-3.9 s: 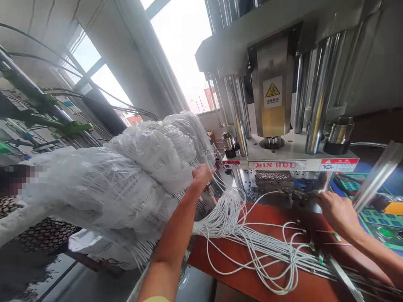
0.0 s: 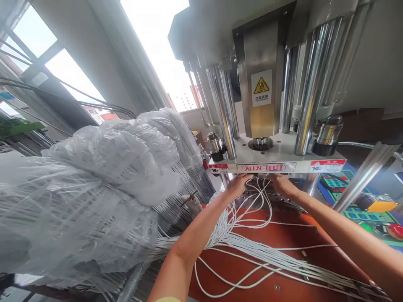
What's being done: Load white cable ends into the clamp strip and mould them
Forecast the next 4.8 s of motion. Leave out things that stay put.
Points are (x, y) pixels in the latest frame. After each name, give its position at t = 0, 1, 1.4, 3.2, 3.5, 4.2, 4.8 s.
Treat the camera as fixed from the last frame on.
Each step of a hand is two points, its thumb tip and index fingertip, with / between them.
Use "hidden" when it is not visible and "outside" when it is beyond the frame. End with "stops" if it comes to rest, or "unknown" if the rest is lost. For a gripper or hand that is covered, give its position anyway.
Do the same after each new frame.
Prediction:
bunch of white cables: (253, 200) (257, 201) (255, 202) (257, 208) stops
bunch of white cables: (271, 256) (271, 256) (271, 256) (271, 256) (271, 256) (271, 256) (278, 261)
left hand: (243, 184)/(254, 176) (245, 240)/(257, 235) (242, 294)/(255, 286) unknown

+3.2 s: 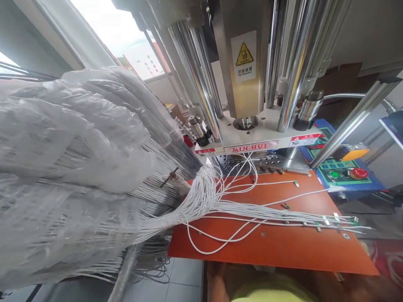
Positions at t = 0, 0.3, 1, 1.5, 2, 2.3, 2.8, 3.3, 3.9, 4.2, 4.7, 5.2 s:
bunch of white cables: (258, 213) (258, 213) (258, 213) (263, 217) (262, 213) (259, 219) (265, 213) (271, 224) (281, 218) (275, 219) (266, 230) (264, 243)

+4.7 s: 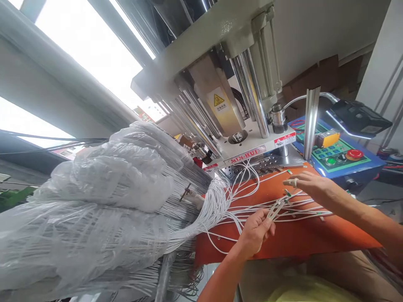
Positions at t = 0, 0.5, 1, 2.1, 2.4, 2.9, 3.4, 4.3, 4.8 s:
metal clamp strip: (269, 170) (269, 170) (269, 170) (281, 173) (287, 188) (291, 189) (293, 191) stops
bunch of white cables: (268, 218) (267, 229) (269, 233) (250, 234) (256, 227) (260, 225) (260, 226) (267, 230) (268, 232)
left hand: (274, 217)/(278, 218) (295, 219)/(295, 223) (298, 212)/(294, 215) (276, 203)/(275, 214) (290, 210)/(296, 212) (290, 208)/(296, 209) (291, 206)/(295, 208) (281, 201)/(287, 199) (281, 203)/(289, 200)
right hand: (298, 184)/(284, 184) (292, 208)/(275, 207) (287, 207)/(272, 193) (294, 178)/(290, 177) (298, 203)/(288, 194) (299, 200)/(285, 189) (302, 204)/(286, 187) (295, 205)/(289, 194) (296, 205)/(292, 198)

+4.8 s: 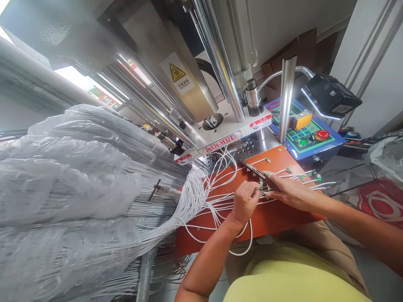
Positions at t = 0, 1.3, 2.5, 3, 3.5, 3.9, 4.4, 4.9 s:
bunch of white cables: (242, 222) (244, 214) (240, 207) stops
left hand: (256, 191)/(263, 188) (252, 181)/(256, 180) (232, 174)/(237, 179) (227, 176)/(228, 179) (240, 178)/(243, 177) (247, 174)/(249, 175) stops

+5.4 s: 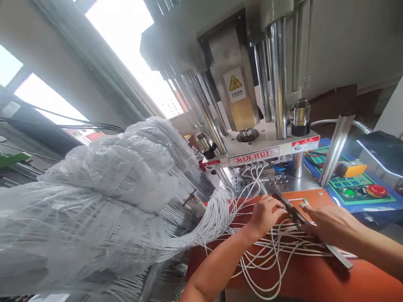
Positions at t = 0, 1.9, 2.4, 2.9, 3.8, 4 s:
metal clamp strip: hidden hidden hidden (290, 181) (276, 182) (276, 182)
metal clamp strip: (309, 225) (295, 215) (295, 215) (295, 215) (307, 220) (306, 220)
bunch of white cables: (252, 183) (256, 190) (265, 193) (193, 184) hidden hidden
bunch of white cables: (268, 247) (267, 238) (267, 238) (267, 238) (271, 244) (270, 243)
left hand: (284, 208)/(282, 209) (256, 171)/(259, 176) (267, 177)/(268, 188) (196, 170)/(186, 178) (286, 210)/(297, 201) (285, 209)/(296, 204)

